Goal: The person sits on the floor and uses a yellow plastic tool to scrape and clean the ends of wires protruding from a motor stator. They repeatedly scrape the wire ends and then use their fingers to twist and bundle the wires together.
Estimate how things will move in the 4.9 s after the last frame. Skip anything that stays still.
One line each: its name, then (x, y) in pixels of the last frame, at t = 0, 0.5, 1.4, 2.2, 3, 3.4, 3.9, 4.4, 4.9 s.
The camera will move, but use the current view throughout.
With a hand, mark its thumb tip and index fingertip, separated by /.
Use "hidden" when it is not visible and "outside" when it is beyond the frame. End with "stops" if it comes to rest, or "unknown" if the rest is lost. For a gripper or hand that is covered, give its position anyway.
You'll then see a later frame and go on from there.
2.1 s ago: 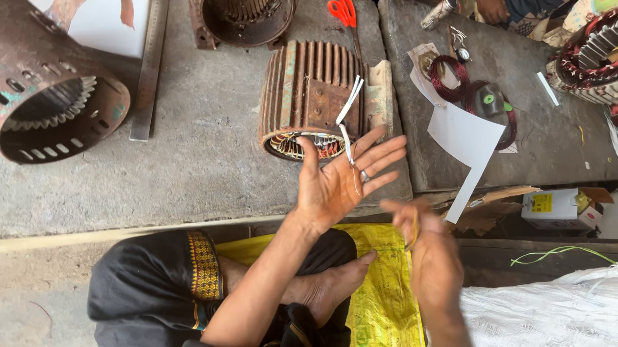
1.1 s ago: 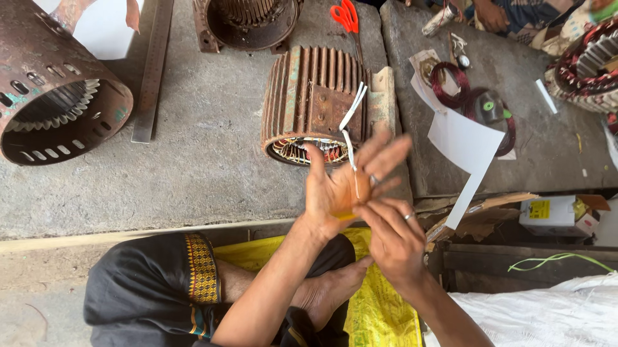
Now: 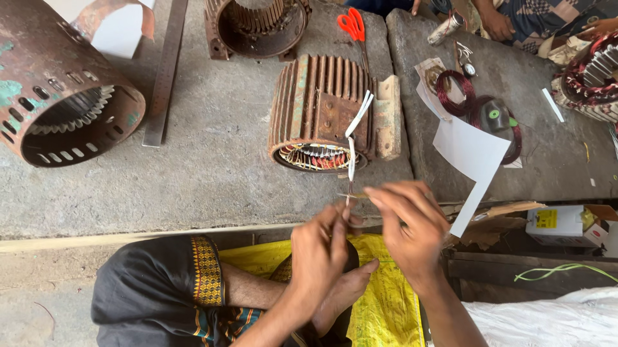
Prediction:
yellow flat scraper tool: (357, 196) (398, 214) (346, 183) (348, 204) (353, 179) (370, 205) (391, 239) (395, 253) (397, 254)
left hand: (351, 221)/(355, 212) (351, 196)/(368, 191) (299, 159)/(365, 162) (293, 139)/(385, 120) (293, 139)/(384, 120) (294, 140)/(384, 121) (307, 153)/(386, 142) (346, 226)/(353, 214) (347, 226)/(354, 215)
right hand: (381, 195)/(374, 189) (407, 215)/(412, 210) (376, 186)/(368, 180) (378, 208)/(363, 198) (387, 188)/(373, 180) (384, 210)/(367, 203) (387, 247)/(386, 236) (372, 260)/(380, 244) (381, 263)/(382, 244)

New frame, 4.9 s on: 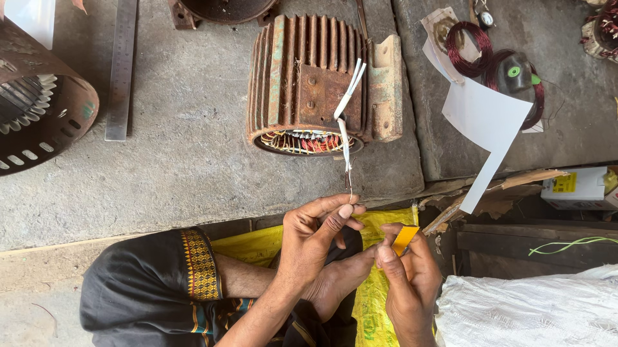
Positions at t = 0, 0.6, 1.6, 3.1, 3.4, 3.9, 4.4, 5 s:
yellow flat scraper tool: (404, 240) (399, 199) (329, 186) (361, 213) (353, 234) (346, 231) (372, 247) (398, 231)
white-sleeved stator lead wires: (347, 155) (348, 145) (345, 133) (346, 140) (348, 148) (342, 147) (338, 141) (347, 139)
left hand: (347, 212)/(355, 199) (315, 158)/(372, 131) (275, 118)/(384, 93) (348, 154)/(354, 153) (345, 161)/(347, 159) (338, 170)/(342, 164) (335, 181)/(336, 174) (315, 200)/(333, 201)
right hand: (387, 251)/(388, 229) (402, 205)/(411, 186) (364, 189)/(348, 179) (369, 189)/(365, 175) (348, 201)/(348, 195) (344, 197)/(336, 194) (364, 213)/(354, 214) (408, 221)/(381, 199)

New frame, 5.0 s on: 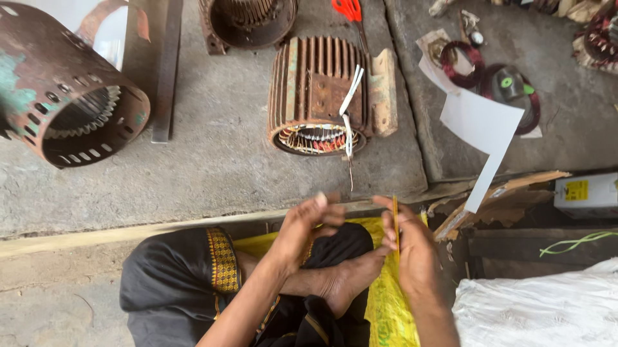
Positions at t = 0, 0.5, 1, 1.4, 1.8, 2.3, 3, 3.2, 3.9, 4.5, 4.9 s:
yellow flat scraper tool: (396, 224) (343, 168) (340, 155) (336, 168) (332, 181) (340, 188) (352, 198) (342, 160) (347, 156) (349, 167) (336, 205)
left hand: (322, 199)/(339, 202) (296, 141)/(367, 135) (286, 126)/(373, 100) (288, 127)/(373, 103) (284, 127)/(371, 105) (286, 128)/(372, 106) (288, 127)/(373, 109) (283, 126)/(370, 106) (281, 127)/(372, 109) stops
right hand: (404, 213)/(380, 197) (370, 164)/(361, 158) (358, 160)/(352, 152) (370, 189)/(357, 181) (363, 179)/(347, 172) (367, 188)/(345, 177) (362, 191)/(357, 184) (361, 172)/(355, 163) (365, 174)/(356, 167) (373, 175)/(359, 167) (363, 201)/(346, 185)

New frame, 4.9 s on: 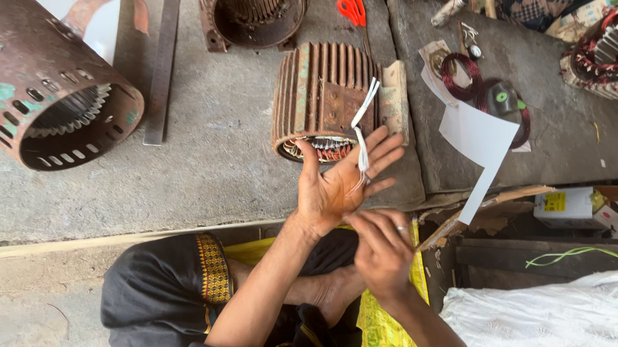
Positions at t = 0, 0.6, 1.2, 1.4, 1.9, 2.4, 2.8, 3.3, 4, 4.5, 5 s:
yellow flat scraper tool: (345, 224) (382, 210) (369, 183) (365, 178) (387, 185) (404, 211) (391, 204) (386, 199) (409, 205) (357, 185) (397, 250)
white-sleeved stator lead wires: (363, 156) (361, 159) (365, 158) (359, 159) (363, 151) (361, 163) (359, 161) (361, 160) (360, 161) (356, 162) (369, 169)
left hand: (291, 140)/(387, 128) (311, 139)/(379, 142) (353, 207)/(345, 208) (353, 211)/(347, 212) (313, 282)/(310, 290) (369, 195)/(360, 206) (364, 199)/(361, 217) (361, 200)/(357, 220) (363, 201)/(357, 218) (359, 207)/(351, 217) (351, 215)/(355, 210)
right hand: (373, 220)/(356, 203) (396, 208)/(402, 197) (381, 190)/(381, 188) (373, 188)/(373, 186) (399, 191)/(402, 186) (411, 214)/(414, 208) (390, 199)/(391, 195) (396, 198)/(396, 195) (409, 203)/(405, 198) (389, 200)/(376, 194) (399, 245)/(399, 236)

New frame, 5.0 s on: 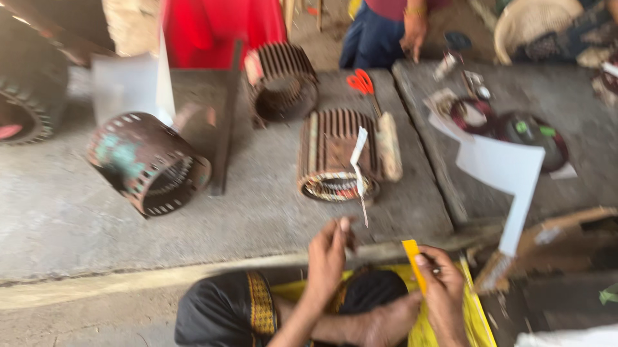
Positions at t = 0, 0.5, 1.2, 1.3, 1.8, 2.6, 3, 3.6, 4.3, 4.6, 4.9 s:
yellow flat scraper tool: (415, 264) (425, 298) (405, 306) (402, 306) (398, 296) (394, 299) (395, 257) (386, 221) (390, 238) (382, 214) (370, 213)
white-sleeved stator lead wires: (360, 188) (359, 182) (353, 179) (356, 180) (357, 179) (353, 184) (353, 190) (351, 186) stops
left hand: (349, 225)/(356, 223) (388, 207)/(393, 207) (356, 187)/(370, 202) (351, 190)/(369, 200) (356, 193)/(377, 196) (363, 206)/(372, 202) (353, 215)/(363, 227) (349, 218)/(353, 226) (353, 217)/(353, 208) (353, 217)/(351, 207) (351, 217)/(347, 198)
right hand: (416, 259)/(416, 251) (427, 291)/(425, 282) (406, 299)/(403, 290) (403, 298)/(400, 289) (373, 286)/(372, 277) (371, 295)/(371, 291) (379, 240)/(369, 237) (363, 210)/(356, 208) (361, 238)/(366, 217) (358, 221)/(357, 202) (367, 218)/(357, 198)

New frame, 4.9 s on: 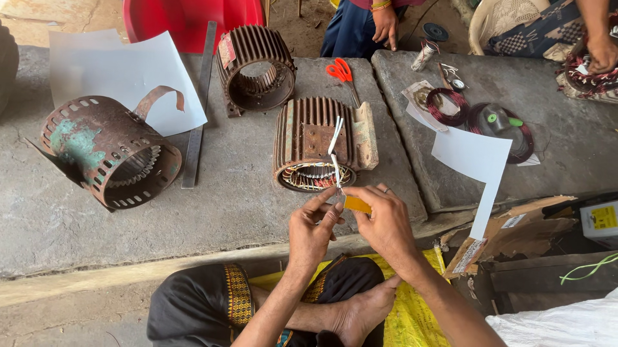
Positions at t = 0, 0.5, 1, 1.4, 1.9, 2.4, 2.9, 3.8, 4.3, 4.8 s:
yellow flat scraper tool: (358, 204) (369, 177) (377, 172) (365, 236) (344, 189) (342, 185) (364, 220) (373, 188) (379, 184) (362, 193)
left hand: (339, 208)/(335, 190) (339, 208)/(337, 191) (340, 209)/(338, 192) (337, 207)/(342, 207) (339, 206)/(340, 201) (336, 207)/(342, 207) (318, 194)/(329, 186) (356, 186)/(359, 171) (350, 178)/(363, 172) (357, 182)/(362, 174)
right hand: (356, 209)/(345, 189) (363, 172)/(346, 171) (357, 173)/(352, 164) (374, 238)/(361, 233) (353, 193)/(350, 184) (353, 190)/(351, 186) (362, 216)/(367, 200) (372, 183)/(370, 171) (378, 184)/(377, 168) (368, 185)/(362, 176)

